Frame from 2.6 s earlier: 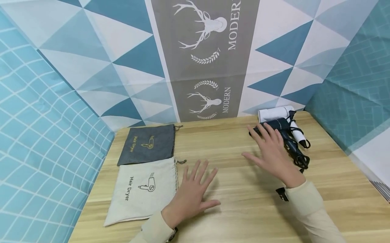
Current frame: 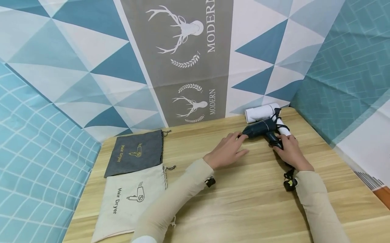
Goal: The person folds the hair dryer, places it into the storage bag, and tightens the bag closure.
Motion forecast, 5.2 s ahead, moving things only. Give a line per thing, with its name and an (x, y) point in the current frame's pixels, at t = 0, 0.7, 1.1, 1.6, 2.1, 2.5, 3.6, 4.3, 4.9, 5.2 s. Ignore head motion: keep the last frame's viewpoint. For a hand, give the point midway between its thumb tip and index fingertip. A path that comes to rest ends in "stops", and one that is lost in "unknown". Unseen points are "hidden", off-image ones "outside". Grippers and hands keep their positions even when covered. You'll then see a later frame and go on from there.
dark teal folding hair dryer: (266, 128) (267, 128) (266, 129) (265, 130) (264, 131) (254, 136) (234, 149) (220, 158) (205, 169) (191, 175)
left hand: (247, 143) (257, 127) (257, 126) (257, 128) (257, 130) (252, 126) (235, 132) (222, 140) (210, 147) (201, 148)
right hand: (275, 142) (274, 144) (273, 145) (271, 146) (269, 148) (267, 145) (247, 150) (236, 163) (226, 170) (215, 172)

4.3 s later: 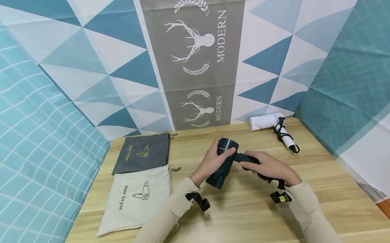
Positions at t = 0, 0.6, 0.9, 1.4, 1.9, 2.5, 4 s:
dark teal folding hair dryer: (227, 159) (215, 166) (206, 170) (197, 170) (196, 171) stops
left hand: (227, 143) (217, 149) (209, 149) (200, 148) (197, 148) (196, 148) (190, 149)
right hand: (240, 166) (231, 171) (221, 172) (214, 173) (212, 170) (214, 166) (212, 164)

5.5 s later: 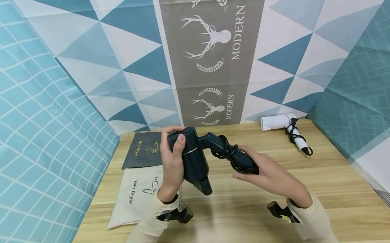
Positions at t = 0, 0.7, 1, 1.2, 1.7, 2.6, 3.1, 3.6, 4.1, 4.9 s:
dark teal folding hair dryer: (197, 156) (201, 160) (199, 158) (200, 159) (199, 160) (198, 164) (199, 164) (203, 166) (201, 163) (194, 157)
left hand: (179, 133) (194, 136) (188, 135) (188, 135) (184, 136) (179, 140) (180, 141) (184, 142) (182, 139) (167, 132)
right hand: (230, 162) (225, 165) (221, 164) (221, 164) (220, 165) (218, 168) (217, 169) (217, 168) (213, 166) (213, 167)

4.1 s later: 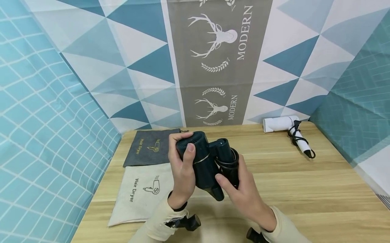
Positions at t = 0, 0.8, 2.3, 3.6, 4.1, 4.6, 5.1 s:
dark teal folding hair dryer: (207, 163) (199, 156) (203, 177) (215, 184) (214, 186) (214, 187) (211, 184)
left hand: (188, 138) (173, 131) (183, 149) (176, 182) (176, 196) (169, 182) (169, 180)
right hand: (218, 166) (218, 167) (223, 198) (233, 192) (230, 195) (228, 196) (226, 198)

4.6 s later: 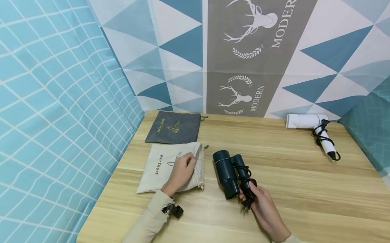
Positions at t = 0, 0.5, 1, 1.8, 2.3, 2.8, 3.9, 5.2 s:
dark teal folding hair dryer: (231, 173) (229, 171) (221, 182) (229, 184) (222, 183) (225, 182) (250, 187) (237, 196)
cream drawstring storage bag: (170, 167) (173, 166) (176, 168) (193, 170) (183, 173) (182, 178) (239, 169) (240, 170)
left hand: (189, 163) (190, 161) (201, 165) (212, 166) (204, 174) (211, 176) (252, 170) (247, 179)
right hand: (244, 184) (242, 185) (233, 194) (233, 190) (230, 183) (228, 182) (251, 182) (237, 206)

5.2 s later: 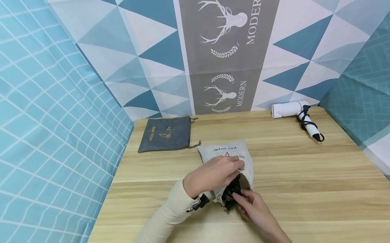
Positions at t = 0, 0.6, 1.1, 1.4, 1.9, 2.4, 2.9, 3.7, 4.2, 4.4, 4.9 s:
dark teal folding hair dryer: (232, 190) (233, 187) (236, 186) (233, 182) (237, 175) hidden hidden hidden hidden hidden (238, 179)
cream drawstring storage bag: (227, 165) (227, 165) (226, 161) (223, 159) (225, 158) (233, 154) (235, 157) (238, 161) (237, 160) (237, 160) (236, 154)
left hand: (238, 173) (235, 168) (239, 173) (235, 172) (235, 170) (236, 171) (238, 187) (215, 191) (213, 189) (211, 188) (213, 177)
right hand: (232, 200) (237, 196) (240, 186) (236, 180) (235, 170) (242, 165) (242, 175) (261, 179) (257, 187) (259, 186) (262, 179)

